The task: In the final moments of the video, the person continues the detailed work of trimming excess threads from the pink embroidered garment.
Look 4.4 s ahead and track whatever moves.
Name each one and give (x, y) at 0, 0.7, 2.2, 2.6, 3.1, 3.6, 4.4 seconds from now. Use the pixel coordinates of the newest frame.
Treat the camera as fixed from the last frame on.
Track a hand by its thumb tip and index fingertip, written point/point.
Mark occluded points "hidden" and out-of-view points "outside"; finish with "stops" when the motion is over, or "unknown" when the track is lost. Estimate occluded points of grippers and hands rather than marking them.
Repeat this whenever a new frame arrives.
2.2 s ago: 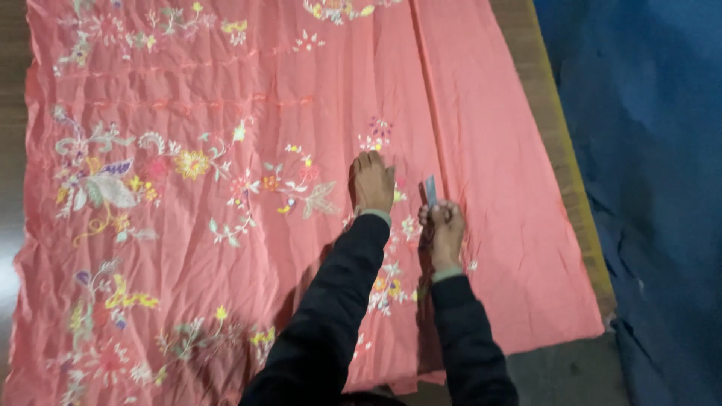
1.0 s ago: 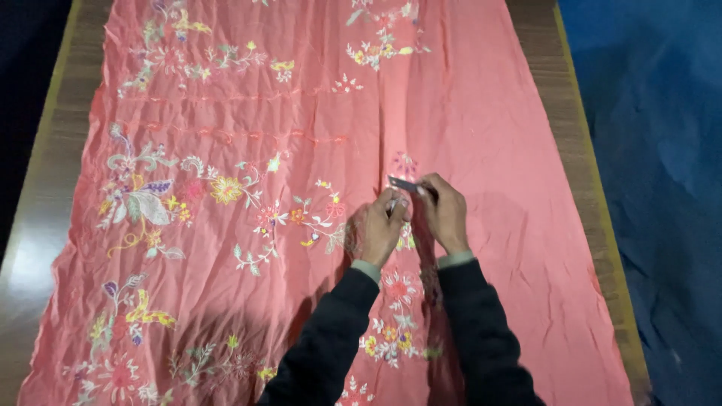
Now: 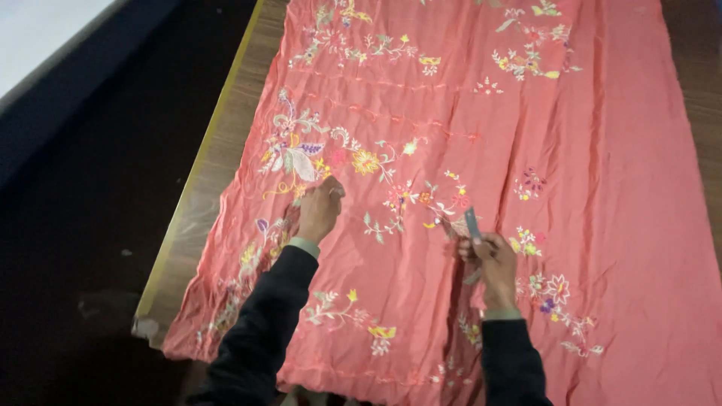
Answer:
pink embroidered fabric: (463, 192) (463, 192) (471, 132) (465, 116) (455, 110) (434, 134) (434, 134)
small metal thread snips: (473, 226) (489, 232) (410, 127) (399, 123) (378, 142) (428, 195) (397, 206)
small wad of thread scraps: hidden hidden hidden (380, 117) (352, 120) (155, 104) hidden
left hand: (337, 193)/(342, 196) (416, 159)/(415, 149) (398, 129)/(400, 126) (383, 117)/(387, 120) (356, 116)/(360, 117) (177, 146)/(179, 113) (321, 144)/(326, 147)
right hand: (475, 241)/(474, 235) (494, 243)/(494, 242) (409, 141)/(412, 140) (404, 132)/(402, 128) (389, 150)/(385, 145) (435, 205)/(431, 203) (402, 220)/(401, 219)

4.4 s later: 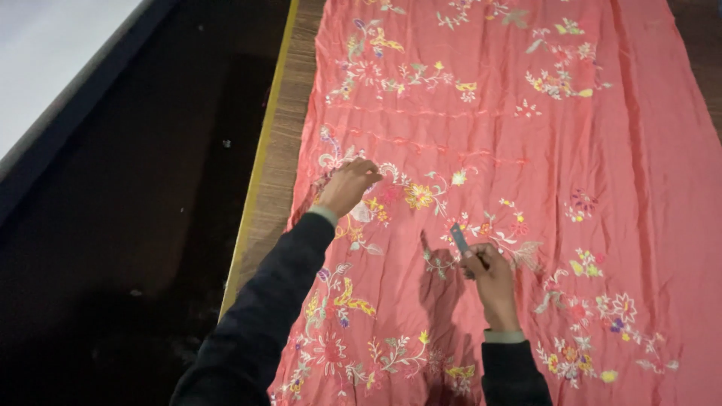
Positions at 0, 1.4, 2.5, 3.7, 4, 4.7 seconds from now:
pink embroidered fabric: (502, 180) (485, 168) (478, 161) (497, 210) (518, 317) (522, 380)
small metal thread snips: (460, 241) (392, 180) (394, 191) (540, 230) (542, 365) outside
left hand: (369, 181)/(373, 183) (365, 165)/(364, 161) (324, 168)/(321, 169) (364, 217)/(350, 189) (339, 355)/(325, 323) outside
right hand: (468, 256)/(467, 255) (401, 189)/(399, 189) (399, 204)/(399, 200) (547, 244)/(553, 227) (556, 387)/(557, 356) outside

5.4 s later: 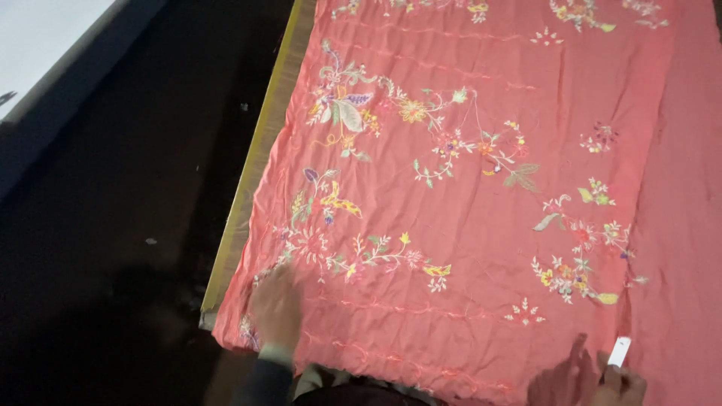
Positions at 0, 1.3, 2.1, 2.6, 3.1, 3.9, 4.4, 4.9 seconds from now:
small metal thread snips: (618, 354) (528, 306) (511, 314) (546, 80) (479, 89) (396, 186) (259, 278) (265, 284)
long white thread strands: hidden (372, 157) (349, 152) (346, 163) hidden hidden hidden hidden
left hand: (294, 278)/(298, 271) (382, 136)/(381, 150) (377, 124)/(376, 140) (370, 127)/(377, 141) (352, 121)/(362, 131) (281, 69)/(299, 89) (249, 57)/(273, 69) (233, 39)/(252, 50)
right hand: (602, 344)/(610, 356) (545, 319)/(538, 316) (530, 312)/(519, 306) (552, 100)/(554, 90) (490, 102)/(487, 89) (406, 191)/(413, 206) (277, 278)/(270, 275) (279, 287)/(273, 286)

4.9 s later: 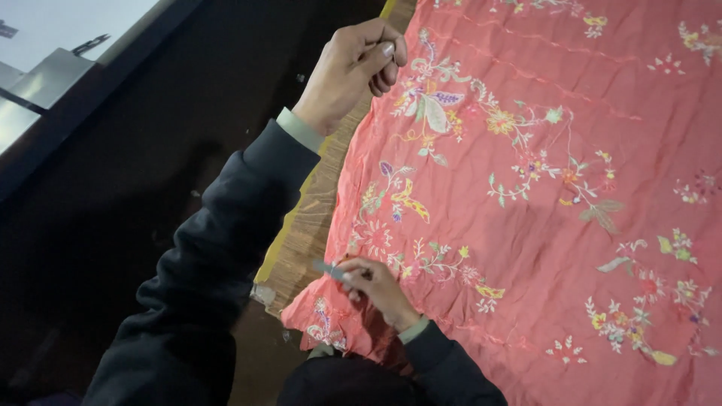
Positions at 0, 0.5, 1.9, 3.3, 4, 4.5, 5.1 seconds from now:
pink embroidered fabric: (536, 197) (536, 197) (536, 197) (540, 201) (528, 198) (520, 205) (536, 219)
small metal thread snips: (332, 272) (444, 286) (392, 219) (396, 177) (393, 202) (357, 215) (375, 227)
long white thread strands: hidden (260, 34) (259, 147) hidden hidden hidden hidden
left hand: (382, 48)/(401, 65) (173, 14)/outside (344, 235)/(343, 229) (367, 203)/(370, 203) (346, 202)/(352, 201) (338, 210)/(340, 209) (338, 239)/(334, 233)
right hand: (345, 278)/(338, 275) (456, 299)/(448, 287) (395, 233)/(394, 232) (400, 192)/(402, 190) (393, 221)/(394, 216) (367, 228)/(364, 218) (387, 241)/(385, 233)

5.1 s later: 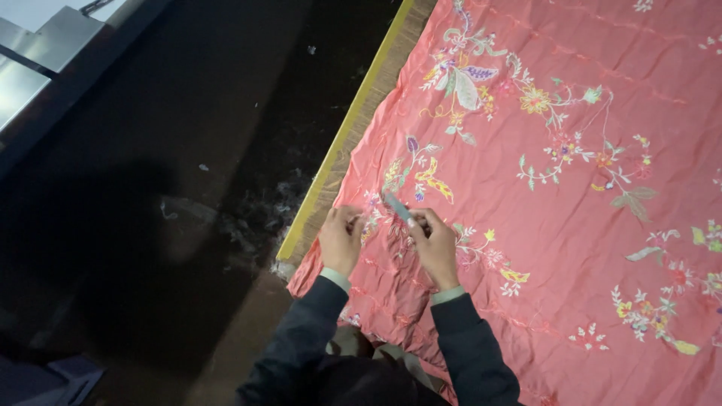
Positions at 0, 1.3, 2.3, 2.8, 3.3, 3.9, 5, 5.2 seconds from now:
pink embroidered fabric: (547, 192) (547, 192) (547, 192) (547, 192) (547, 192) (547, 192) (629, 116) (630, 120)
small metal thread snips: (398, 209) (370, 200) (480, 291) (516, 289) (529, 225) (563, 184) (571, 86) (600, 82)
left hand: (359, 219)/(356, 214) (360, 225)/(362, 226) (443, 257)/(447, 252) (458, 217)/(455, 222) (452, 80)/(458, 78) (533, 114)/(542, 107) (559, 101)/(565, 101) (551, 107)/(556, 100)
right hand: (411, 224)/(408, 216) (380, 215)/(379, 207) (485, 307)/(482, 302) (525, 302)/(523, 305) (539, 238)/(536, 241) (568, 196)/(566, 201) (586, 90)/(585, 85) (612, 96)/(608, 92)

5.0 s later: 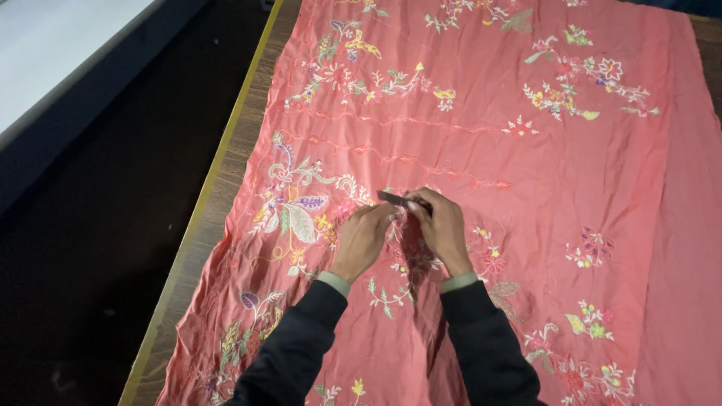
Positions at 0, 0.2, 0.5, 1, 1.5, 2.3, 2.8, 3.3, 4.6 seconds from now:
pink embroidered fabric: (463, 214) (467, 216) (469, 216) (472, 217) (479, 212) (474, 212) (471, 224) stops
small metal thread snips: (395, 200) (420, 192) (434, 198) (417, 199) (410, 205) (413, 210) (495, 254) (471, 238) (402, 231)
left hand: (390, 215)/(398, 212) (388, 219)/(393, 209) (393, 223)/(394, 224) (391, 218)/(404, 216) (386, 222)/(400, 221) (354, 217)/(368, 216) (360, 224)/(363, 233) (354, 218)/(342, 231) (321, 219)/(327, 216)
right hand: (410, 202)/(408, 196) (434, 203)/(431, 199) (444, 213)/(442, 207) (429, 211)/(428, 210) (421, 214)/(419, 209) (420, 231)/(420, 224) (500, 273)/(502, 269) (468, 270)/(469, 266) (409, 245)/(406, 238)

